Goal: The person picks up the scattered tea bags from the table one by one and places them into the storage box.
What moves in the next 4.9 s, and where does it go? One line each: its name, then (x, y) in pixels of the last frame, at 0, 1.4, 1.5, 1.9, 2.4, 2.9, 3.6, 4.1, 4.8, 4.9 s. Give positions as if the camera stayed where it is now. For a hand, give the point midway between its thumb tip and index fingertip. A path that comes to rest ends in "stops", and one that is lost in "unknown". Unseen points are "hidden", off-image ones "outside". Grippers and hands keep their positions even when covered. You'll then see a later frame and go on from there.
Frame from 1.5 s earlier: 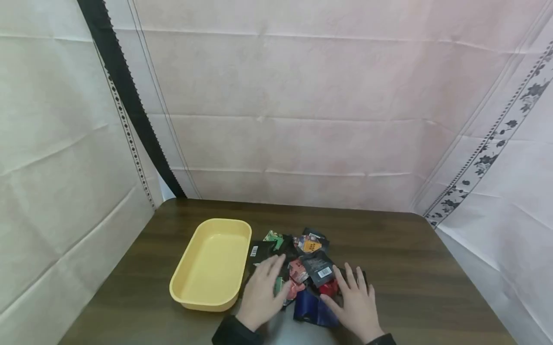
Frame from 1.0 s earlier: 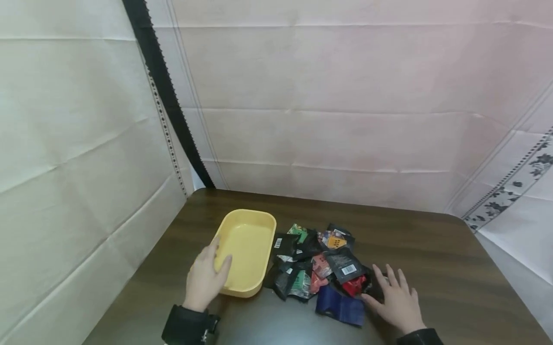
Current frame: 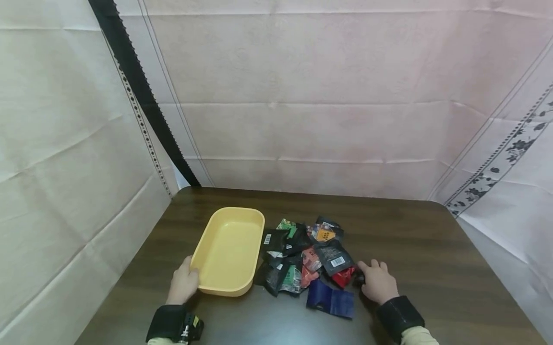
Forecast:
small black and red tea bag: (359, 278) (264, 249) (245, 255) (215, 264) (234, 237) stops
black tea bag with barcode: (333, 257) (333, 257) (333, 257) (333, 257) (333, 257) (333, 257) (323, 254) (331, 258) (271, 244) (262, 242)
right hand: (360, 275) (264, 253) (247, 257) (213, 263) (215, 256) (278, 249) (319, 255) (323, 246) (277, 240) (266, 241)

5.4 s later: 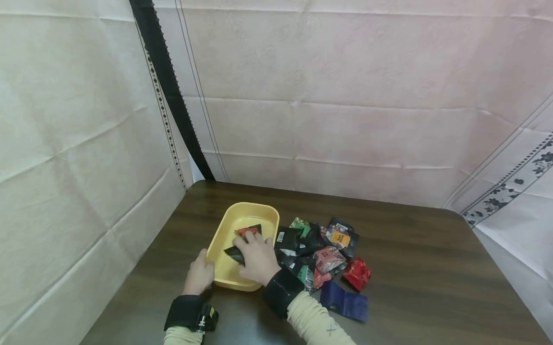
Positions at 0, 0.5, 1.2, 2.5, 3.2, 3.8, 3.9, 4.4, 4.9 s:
black tea bag with barcode: (234, 254) (244, 263) stops
red tea bag: (357, 274) (357, 274) (357, 274) hidden hidden (285, 246) (277, 249) (247, 251) (242, 254)
right hand: (233, 254) (230, 260) (300, 256) (356, 277) (333, 260) (285, 254) (277, 253) (247, 257) (242, 259)

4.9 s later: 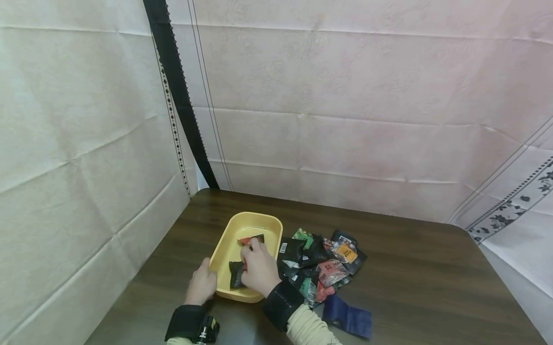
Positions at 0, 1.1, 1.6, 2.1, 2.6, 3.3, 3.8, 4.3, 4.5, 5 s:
red tea bag: (245, 264) (248, 285) stops
dark blue tea bag: (347, 316) (347, 316) (347, 316) (347, 316) (342, 317) (339, 318) (339, 315) (328, 304) (324, 301) (314, 295)
right hand: (245, 268) (239, 261) (266, 264) (291, 271) (315, 287) (327, 314) (331, 311) (321, 300) (317, 298) (307, 293)

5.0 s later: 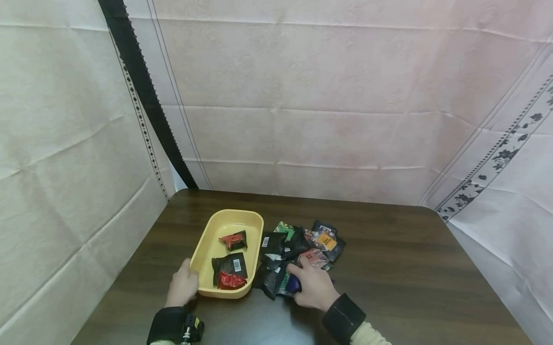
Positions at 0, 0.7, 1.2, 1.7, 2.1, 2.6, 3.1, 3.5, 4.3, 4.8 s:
dark blue tea bag: (294, 284) (279, 279) (263, 275) (246, 266) (224, 259) stops
right hand: (290, 284) (277, 280) (262, 277) (246, 269) (223, 262) (228, 255) (267, 249) (292, 249) (320, 247) (322, 246)

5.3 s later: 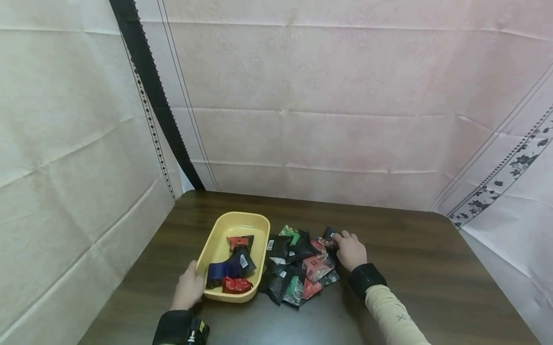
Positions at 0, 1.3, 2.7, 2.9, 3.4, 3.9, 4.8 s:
dark tea bag with orange label: (335, 246) hidden (219, 266) stops
right hand: (334, 243) (281, 242) (242, 256) (259, 252) (269, 248) (265, 246) (276, 245)

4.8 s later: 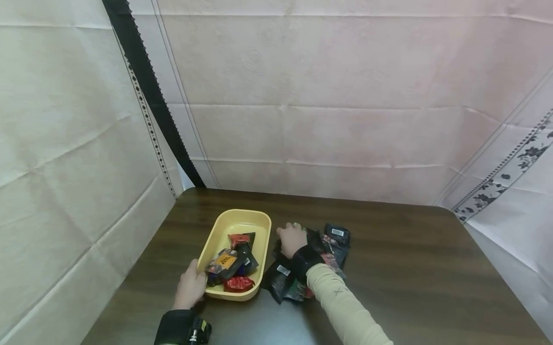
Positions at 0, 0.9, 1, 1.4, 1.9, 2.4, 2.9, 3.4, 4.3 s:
black tea bag with barcode: (279, 247) (239, 248) (233, 247) (223, 254) (230, 251) stops
green and black tea bag: (294, 230) (294, 230) (294, 230) (294, 230) (294, 230) (290, 232) (287, 234) (286, 235) (277, 227)
right hand: (280, 242) (239, 241) (233, 244) (213, 254) (232, 244) (268, 227) (286, 232) (285, 237) (277, 224)

